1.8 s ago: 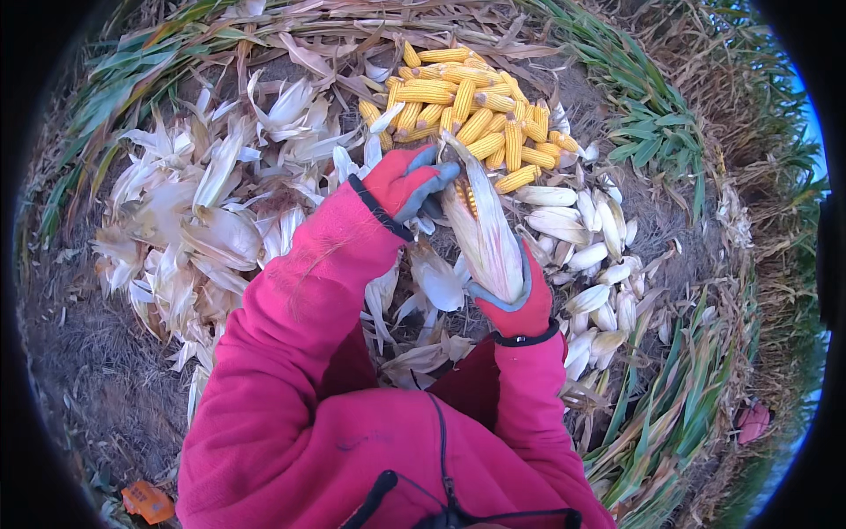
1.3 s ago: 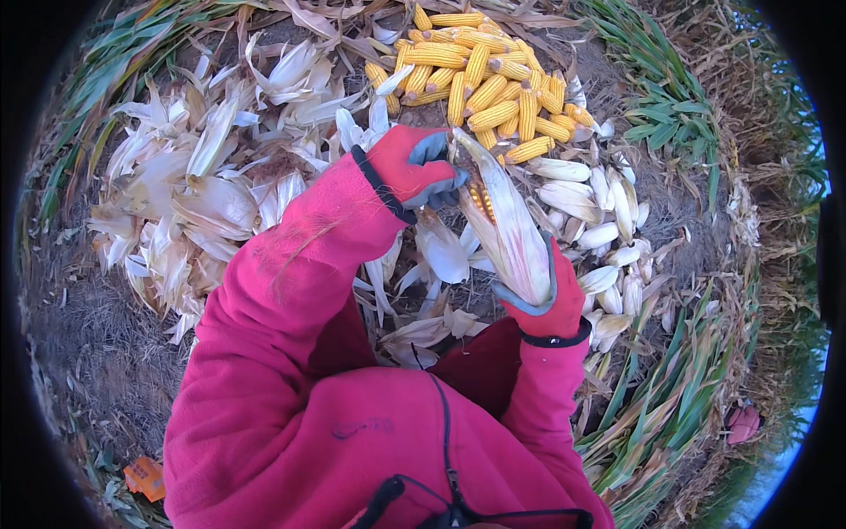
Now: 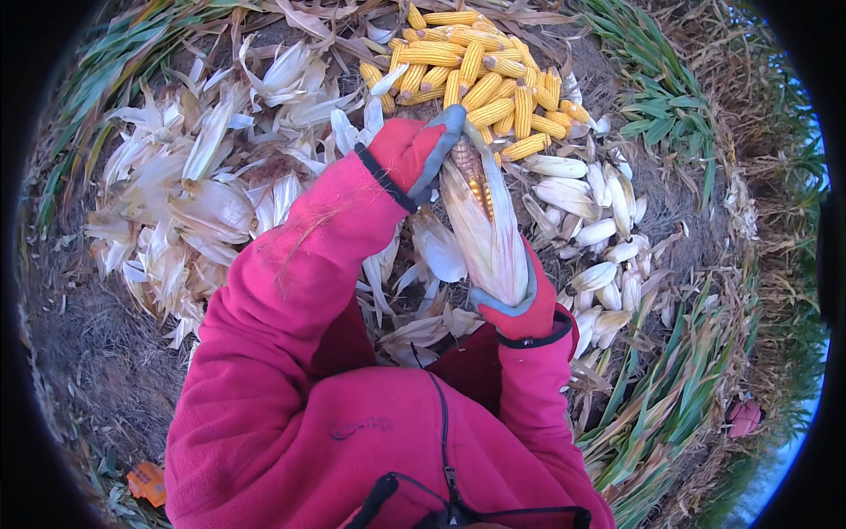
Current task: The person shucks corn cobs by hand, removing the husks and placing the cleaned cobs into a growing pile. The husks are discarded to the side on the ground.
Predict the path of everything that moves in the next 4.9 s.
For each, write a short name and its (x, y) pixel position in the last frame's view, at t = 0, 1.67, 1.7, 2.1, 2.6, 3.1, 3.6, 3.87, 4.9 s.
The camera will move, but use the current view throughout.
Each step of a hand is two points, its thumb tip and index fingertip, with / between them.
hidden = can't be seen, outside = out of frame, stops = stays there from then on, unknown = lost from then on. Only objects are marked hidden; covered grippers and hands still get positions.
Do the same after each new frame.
large yellow corn cob: (485, 218) (494, 185) (500, 186) (548, 205) (604, 191) (587, 119) (494, 105) (503, 113) (522, 192)
left hand: (467, 140)/(453, 150) (510, 144)/(503, 171) (513, 150)/(504, 180) (507, 315)/(473, 307) (527, 222)/(557, 157) (522, 209)/(525, 173) (510, 130)/(482, 92) (489, 105)/(484, 90) (512, 229)/(528, 169)
right hand: (477, 297)/(520, 240) (523, 147)/(517, 141) (525, 143)/(520, 139) (600, 177)/(581, 170) (638, 170)/(635, 168) (539, 164)/(570, 140) (459, 172)/(504, 140) (465, 175)/(502, 148) (560, 187)/(567, 171)

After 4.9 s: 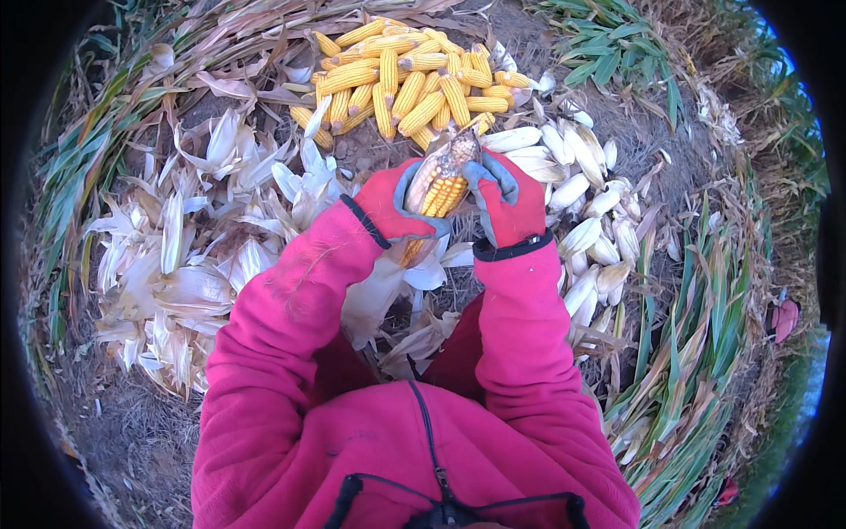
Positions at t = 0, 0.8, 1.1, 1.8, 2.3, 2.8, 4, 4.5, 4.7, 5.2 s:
large yellow corn cob: (438, 192) (380, 122) (327, 119) (421, 151) (429, 166) (423, 176) (281, 137) (305, 111) (346, 130) (350, 162)
left hand: (438, 231)/(439, 165) (400, 146)/(398, 126) (324, 100)/(343, 97) (432, 189)/(405, 136) (430, 206)/(413, 148) (414, 209)/(401, 147) (260, 104)/(277, 103) (335, 108)/(291, 108) (357, 117)/(325, 108) (335, 159)/(342, 106)
right hand: (470, 173)/(477, 152) (489, 163)/(469, 159) (391, 297)/(386, 297) (445, 169)/(484, 129) (465, 166)/(466, 146) (455, 179)/(453, 165) (361, 290)/(372, 291) (388, 225)/(414, 169) (362, 212)/(408, 154) (366, 266)/(358, 215)

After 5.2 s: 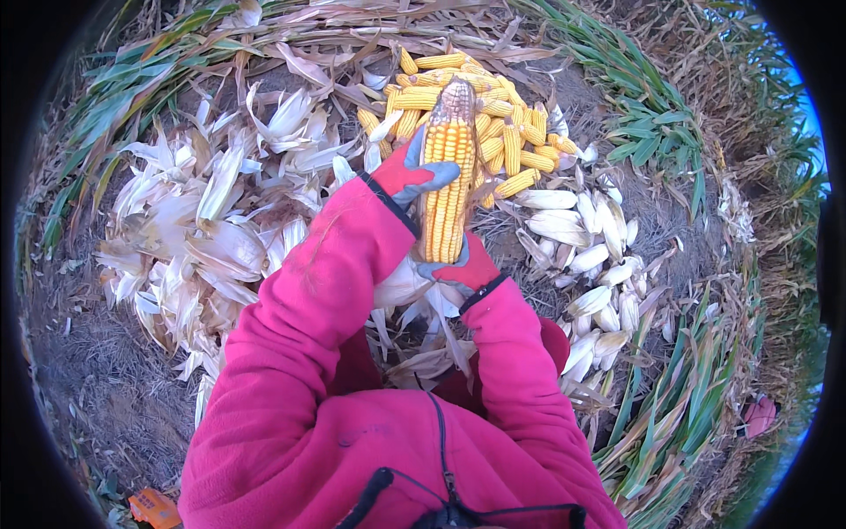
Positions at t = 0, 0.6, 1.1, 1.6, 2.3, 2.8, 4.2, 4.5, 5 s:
large yellow corn cob: (447, 179) (481, 182) (468, 200) (481, 204) (589, 230) (511, 251) (449, 216) (450, 237) (448, 265)
bunch of pale corn husks: hidden hidden hidden hidden (521, 243) (608, 169) (472, 111) (453, 102) (437, 130)
left hand: (449, 172)/(456, 129) (497, 204)/(473, 145) (457, 153)/(456, 138) (419, 136)/(444, 141) (393, 108)/(384, 102) (491, 174)/(521, 196) (451, 157)/(451, 136) (442, 146)/(446, 144) (415, 135)/(437, 135)
right hand: (428, 274)/(427, 228) (431, 252)/(459, 214) (429, 244)/(467, 213) (438, 244)/(451, 215) (593, 222)/(589, 210) (520, 237)/(531, 196) (428, 259)/(453, 221) (435, 279)/(453, 239) (446, 305)/(443, 269)

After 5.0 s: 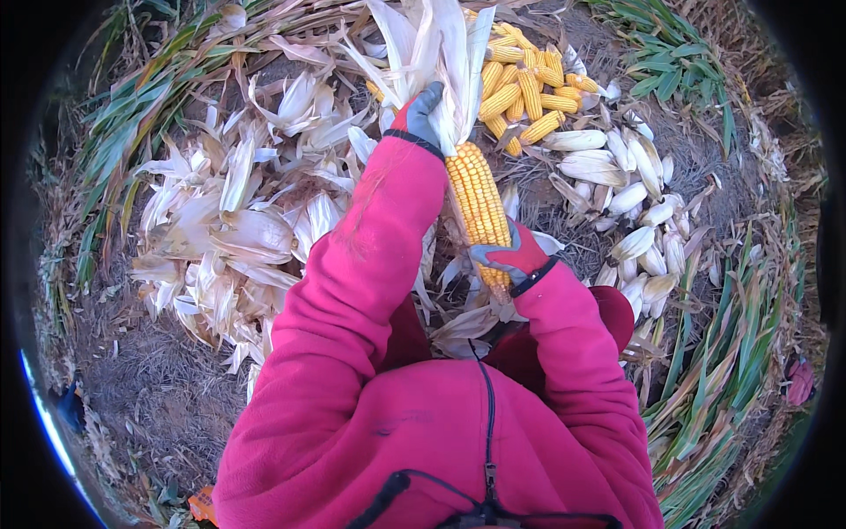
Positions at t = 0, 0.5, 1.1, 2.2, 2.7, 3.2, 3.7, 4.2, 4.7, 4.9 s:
large yellow corn cob: (480, 214) (486, 226) (484, 218) (632, 192) (514, 177) (433, 128) (466, 151) (497, 182) (487, 192) (492, 216)
bunch of pale corn husks: (434, 66) (479, 62) (444, 69) (311, 134) stops
thin white husk strip: hidden hidden hidden (618, 174) (510, 163) (441, 115) (486, 144) (564, 176) (585, 183) (625, 199)
left hand: (426, 86)/(449, 84) (467, 92)/(482, 91) (451, 86)/(467, 83) (235, 95)/(194, 135) (493, 118)/(535, 133) (416, 71)/(442, 83) (482, 105)/(472, 99) (494, 213)/(512, 164) (515, 158)/(527, 162) (529, 207)/(539, 185)
right hand: (481, 256)/(475, 220) (473, 258)/(471, 244) (459, 250)/(456, 235) (646, 196)/(612, 181) (557, 179)/(480, 175) (523, 162)/(496, 170) (473, 217)/(482, 212) (654, 183)/(633, 182) (548, 176)/(552, 150) (573, 179)/(569, 160)

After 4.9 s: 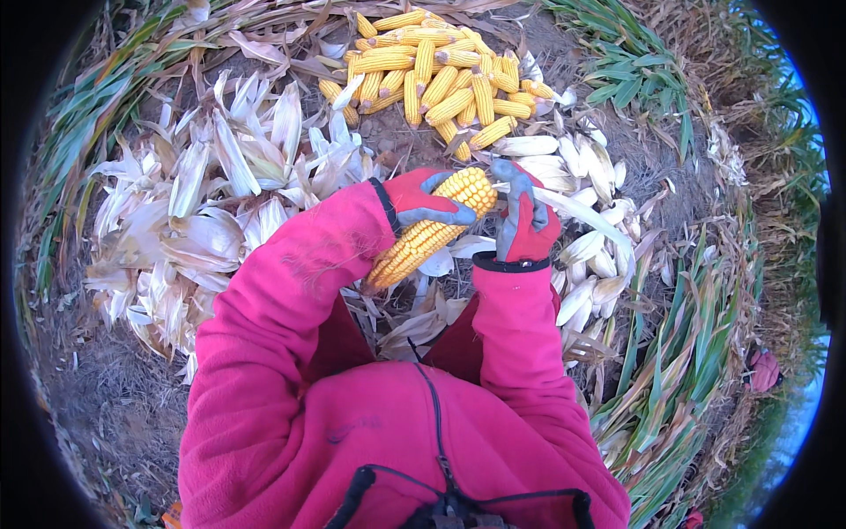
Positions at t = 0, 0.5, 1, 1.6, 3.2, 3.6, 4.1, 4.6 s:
large yellow corn cob: (431, 227) (474, 230) (428, 172) (467, 203) (616, 239) (527, 312) (527, 102) (527, 102)
thin white husk strip: (568, 208) (562, 175) hidden hidden hidden hidden hidden hidden
left hand: (468, 218)/(480, 194) (461, 267)/(492, 216) (416, 111)/(444, 120) (466, 155)/(474, 129) (455, 218)/(457, 219) (404, 183)/(408, 143) (441, 214)/(450, 187) (434, 225)/(445, 200)
right hand: (514, 189)/(511, 169) (554, 207)/(531, 225) (538, 177)/(490, 171) (464, 183)/(447, 169) (643, 242)/(629, 216) (549, 289)/(535, 287) (593, 203)/(584, 184) (529, 319)/(529, 317)

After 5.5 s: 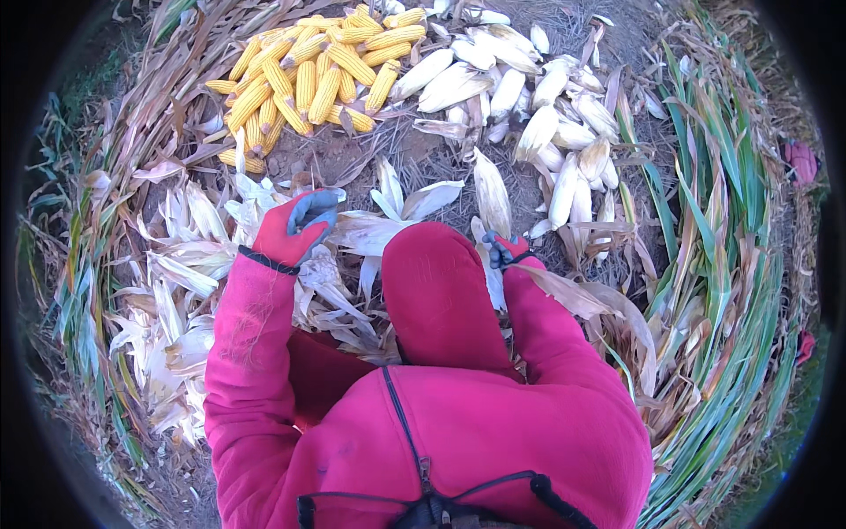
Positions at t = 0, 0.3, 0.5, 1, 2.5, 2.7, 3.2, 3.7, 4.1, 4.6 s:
corn ear with brownish husk: (492, 196) (418, 161) (342, 188) (278, 154) (275, 121) (258, 141) (256, 162) (253, 170) (262, 161) (273, 167)
left hand: (327, 225)/(327, 194) (349, 222)/(346, 161) (327, 234)/(305, 169) (295, 214)/(278, 164) (282, 159)/(246, 112) (274, 142)/(250, 121) (241, 141)/(243, 134) (238, 146)/(227, 142) (259, 146)/(226, 140) (209, 159)/(208, 148)
right hand: (492, 234)/(488, 238) (460, 197)/(455, 176) (378, 173)/(368, 154) (272, 99)/(273, 89) (348, 81)/(339, 82) (334, 94)/(316, 102) (290, 144)/(280, 172) (305, 270)/(315, 253) (280, 216)/(287, 159) (282, 234)/(297, 182)

